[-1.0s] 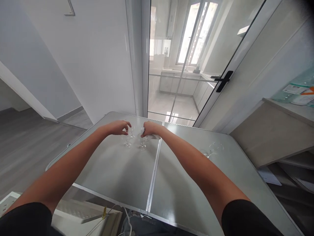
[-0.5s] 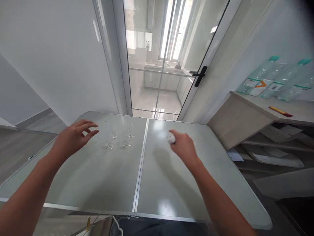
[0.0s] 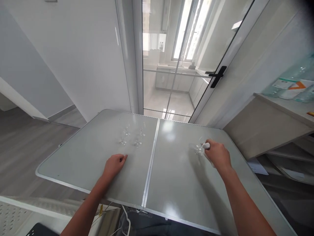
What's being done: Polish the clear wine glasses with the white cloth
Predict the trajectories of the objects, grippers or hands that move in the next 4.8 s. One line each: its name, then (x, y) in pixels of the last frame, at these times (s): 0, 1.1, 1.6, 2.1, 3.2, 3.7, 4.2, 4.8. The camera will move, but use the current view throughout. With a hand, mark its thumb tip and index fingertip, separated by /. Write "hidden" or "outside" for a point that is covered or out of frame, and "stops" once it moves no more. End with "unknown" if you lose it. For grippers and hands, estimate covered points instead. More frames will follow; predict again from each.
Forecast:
white cloth: (207, 146) (124, 153) (141, 173) (179, 214) (198, 152) (196, 144) (189, 153) (191, 153)
clear wine glass: (201, 146) (121, 145) (124, 145) (124, 145) (168, 146) (181, 148) (185, 153) (187, 155)
left hand: (127, 156)/(121, 164) (114, 153)/(113, 162) (112, 152)/(113, 158) (118, 154)/(115, 149) (169, 149)/(168, 146) (176, 150)/(179, 143) (179, 155)/(183, 149) (180, 158)/(183, 150)
right hand: (207, 148)/(205, 148) (130, 152)/(128, 148) unknown

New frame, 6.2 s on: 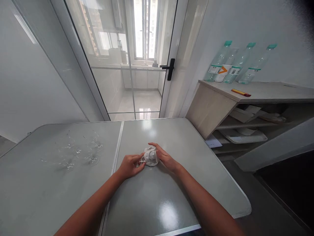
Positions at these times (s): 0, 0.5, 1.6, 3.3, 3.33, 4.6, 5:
white cloth: (152, 156) (152, 154) (154, 155) (155, 163) (153, 159) (144, 159) (143, 163)
clear wine glass: (149, 157) (150, 156) (149, 156) (145, 151) (145, 149) (140, 153) (141, 154)
left hand: (144, 162)/(148, 154) (145, 162)/(148, 153) (144, 160)/(145, 154) (141, 155)/(140, 154) (141, 154)/(140, 154) (147, 162)/(145, 161) (143, 159)/(147, 155)
right hand: (158, 149)/(149, 144) (158, 147)/(151, 143) (157, 151)/(151, 147) (154, 151)/(151, 153) (154, 150)/(151, 151) (149, 162)/(143, 154) (148, 164)/(144, 153)

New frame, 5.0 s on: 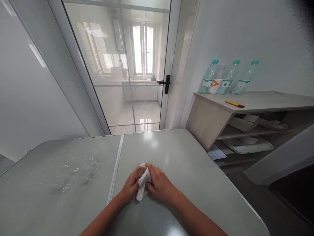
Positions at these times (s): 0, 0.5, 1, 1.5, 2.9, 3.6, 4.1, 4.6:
white cloth: (143, 182) (149, 173) (147, 196) (148, 199) (149, 170) (161, 155) (149, 179) (170, 153)
clear wine glass: (141, 171) (143, 171) (139, 173) (139, 175) (141, 174) (139, 165) (140, 171) (144, 173)
left hand: (143, 177)/(147, 171) (140, 179)/(148, 170) (136, 177)/(145, 173) (137, 181)/(143, 176) (139, 183)/(141, 164) (135, 172)/(132, 157) (139, 179)/(137, 162) (140, 179)/(138, 162)
right hand: (149, 183)/(144, 170) (149, 171)/(144, 165) (146, 182)/(144, 188) (147, 178)/(147, 187) (146, 175)/(140, 172) (161, 159)/(157, 162) (154, 172)/(146, 166) (169, 156)/(168, 155)

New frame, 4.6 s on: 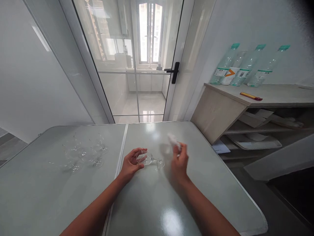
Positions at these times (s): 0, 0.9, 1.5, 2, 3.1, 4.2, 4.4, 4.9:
white cloth: (175, 143) (155, 158) (155, 153) (155, 159) (161, 153) (166, 155) hidden hidden
clear wine glass: (148, 160) (143, 159) (144, 156) (142, 157) (144, 156) (147, 159) (143, 156) (144, 153)
right hand: (174, 146)/(173, 145) (153, 164)/(151, 158) (157, 153)/(153, 154) (157, 153)/(152, 154) (157, 154)/(157, 147) (168, 156)/(166, 154) (164, 165)/(154, 159) (158, 176)/(146, 159)

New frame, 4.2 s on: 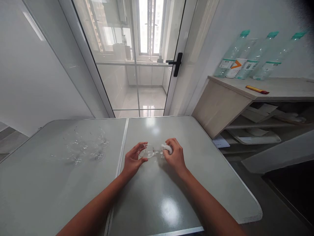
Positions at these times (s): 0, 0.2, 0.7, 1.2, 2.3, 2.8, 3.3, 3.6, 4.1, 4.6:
white cloth: (167, 149) hidden hidden hidden (175, 143) (163, 157) (163, 148) (156, 150) (151, 158) (150, 159)
clear wine glass: (149, 152) (145, 150) (146, 147) (158, 140) (180, 133) stops
clear wine glass: (97, 151) (97, 151) (97, 151) (97, 151) (97, 151) (93, 151) (150, 151) (148, 154) (149, 158) (147, 159)
left hand: (148, 158)/(144, 143) (145, 155)/(140, 141) (147, 153)/(142, 139) (141, 147)/(140, 142) (94, 167)/(95, 163) (101, 150)/(95, 149) (151, 157)/(147, 147) (148, 158)/(143, 148) (148, 165)/(147, 153) (149, 168)/(147, 162)
right hand: (169, 150)/(167, 147) (165, 158)/(155, 153) (158, 169)/(147, 153) (164, 160)/(157, 146) (175, 146)/(174, 142) (163, 150)/(166, 155) (169, 139)/(169, 146) (156, 157)/(156, 147) (153, 162)/(149, 148) (153, 168)/(150, 147)

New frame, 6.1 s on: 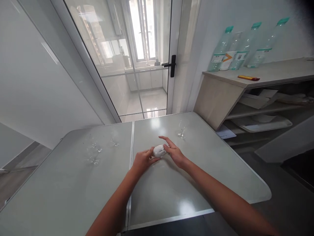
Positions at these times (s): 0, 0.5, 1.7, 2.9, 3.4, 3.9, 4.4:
white cloth: (160, 151) (159, 152) (163, 139) (157, 155) (162, 149) (155, 147) (163, 152)
clear wine glass: (158, 152) (156, 153) (159, 154) (156, 155) (158, 148) (156, 151) (165, 158)
left hand: (159, 158)/(156, 151) (158, 160)/(155, 151) (158, 158)/(160, 157) (151, 158)/(153, 160) (158, 155)/(155, 162) (159, 154)/(157, 162) (161, 162)/(157, 167)
right hand: (165, 143)/(161, 137) (163, 146)/(158, 139) (172, 135)/(170, 138) (158, 158)/(151, 152) (166, 139)/(159, 139) (160, 154)/(152, 149) (162, 144)/(160, 150)

